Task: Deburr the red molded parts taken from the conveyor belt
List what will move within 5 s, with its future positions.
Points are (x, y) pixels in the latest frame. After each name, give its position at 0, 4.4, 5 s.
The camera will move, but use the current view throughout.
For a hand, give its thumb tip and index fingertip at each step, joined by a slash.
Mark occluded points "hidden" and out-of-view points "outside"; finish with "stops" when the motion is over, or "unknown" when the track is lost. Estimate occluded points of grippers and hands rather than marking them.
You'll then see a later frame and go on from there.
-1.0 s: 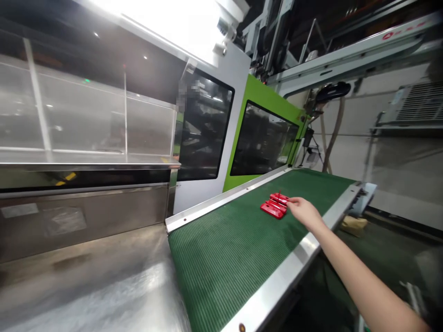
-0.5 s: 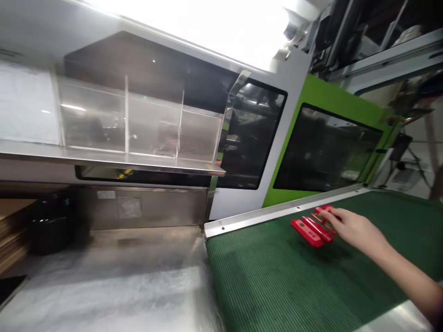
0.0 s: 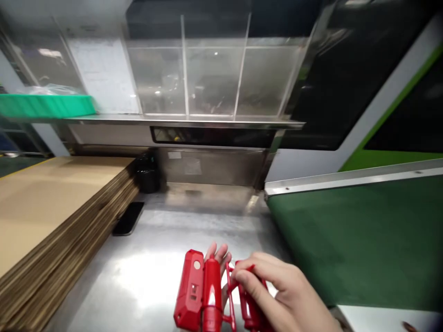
red molded plastic part: (199, 291) outside outside
red molded plastic part: (253, 300) (184, 280) (184, 280)
metal deburring knife: hidden (244, 274) (251, 265)
left hand: (210, 301)/(219, 259) outside/(222, 313) outside/(222, 323)

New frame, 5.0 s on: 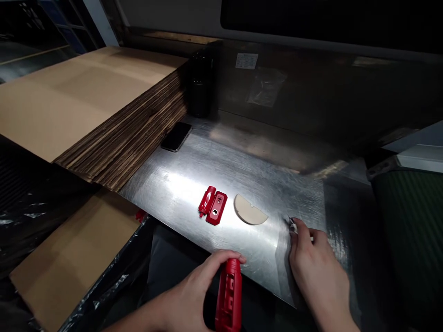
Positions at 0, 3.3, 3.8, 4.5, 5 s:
red molded plastic part: (229, 297) (226, 322) (226, 322) (232, 301) (234, 305)
metal deburring knife: (299, 232) hidden hidden (263, 289) (265, 285)
left hand: outside/(242, 258) outside/(254, 279) outside/(252, 276) (229, 331)/(255, 266) (225, 329)/(257, 273)

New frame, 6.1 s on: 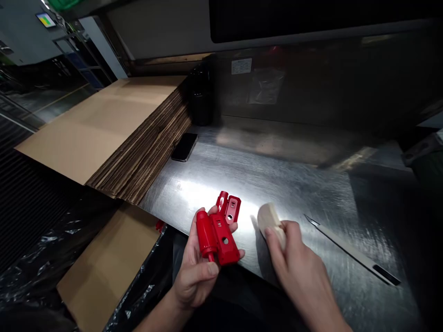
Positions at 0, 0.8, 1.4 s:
red molded plastic part: (217, 238) (209, 230) (207, 232)
beige half-round buffing pad: (271, 224) (240, 256) (250, 234)
left hand: (219, 267)/(206, 210) (226, 256)/(198, 207) (221, 260)/(198, 209)
right hand: (271, 232)/(273, 232) (239, 257)/(239, 235) (241, 252)/(238, 234)

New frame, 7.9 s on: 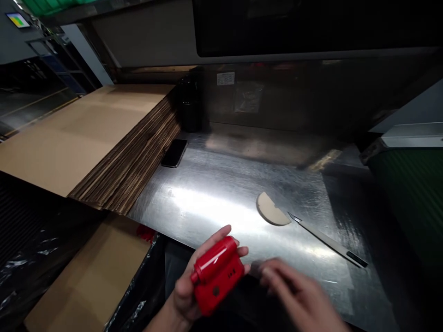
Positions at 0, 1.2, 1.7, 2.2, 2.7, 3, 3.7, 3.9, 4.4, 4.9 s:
red molded plastic part: (218, 273) (250, 311) (247, 309) (244, 309) (245, 312) (244, 310) (245, 310) (245, 308) (247, 306) (246, 295)
metal deburring knife: (327, 241) hidden hidden (266, 283) (267, 287) (266, 287) (266, 286) (266, 284) (265, 283) (266, 274)
left hand: (181, 293)/(228, 230) outside/(273, 270) outside/(268, 265) outside/(268, 268) outside/(273, 275) outside/(272, 276) outside/(272, 273) outside/(273, 273) outside/(274, 272) outside/(272, 266)

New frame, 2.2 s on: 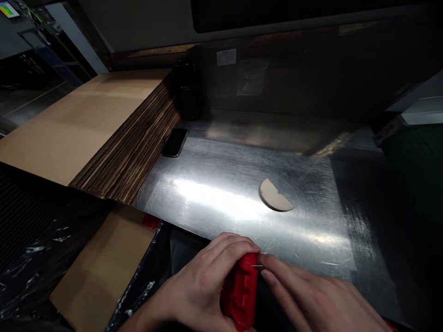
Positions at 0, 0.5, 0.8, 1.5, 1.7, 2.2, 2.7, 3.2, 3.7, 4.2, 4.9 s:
red molded plastic part: (241, 291) (242, 294) (241, 293) (241, 292) (242, 291) (244, 289) (243, 279) (237, 243) (216, 212) (215, 208) (207, 209)
metal deburring knife: (262, 267) (264, 271) (263, 271) (263, 270) (263, 269) (263, 268) (264, 259) (309, 207) (337, 229) stops
beige half-round buffing pad: (274, 197) (274, 197) (274, 197) (274, 197) (274, 197) (274, 197) (274, 197) (274, 197) (272, 192) (255, 219) (235, 226)
left hand: outside/(266, 253) outside/(271, 260) outside/(270, 261) outside/(270, 258) outside/(271, 259) outside/(272, 257) (260, 321)/(270, 251) (248, 311)/(234, 212) (220, 226)/(206, 190) (234, 230)/(204, 191) (226, 226)/(201, 191)
right hand: (263, 274)/(254, 281) (267, 276)/(256, 284) (268, 275)/(253, 279) (264, 272)/(245, 269) (265, 272)/(244, 265) (266, 272)/(249, 273) (273, 265)/(273, 290) (312, 208)/(315, 199) (266, 200)/(271, 200) (245, 223)/(240, 218) (237, 226)/(233, 223)

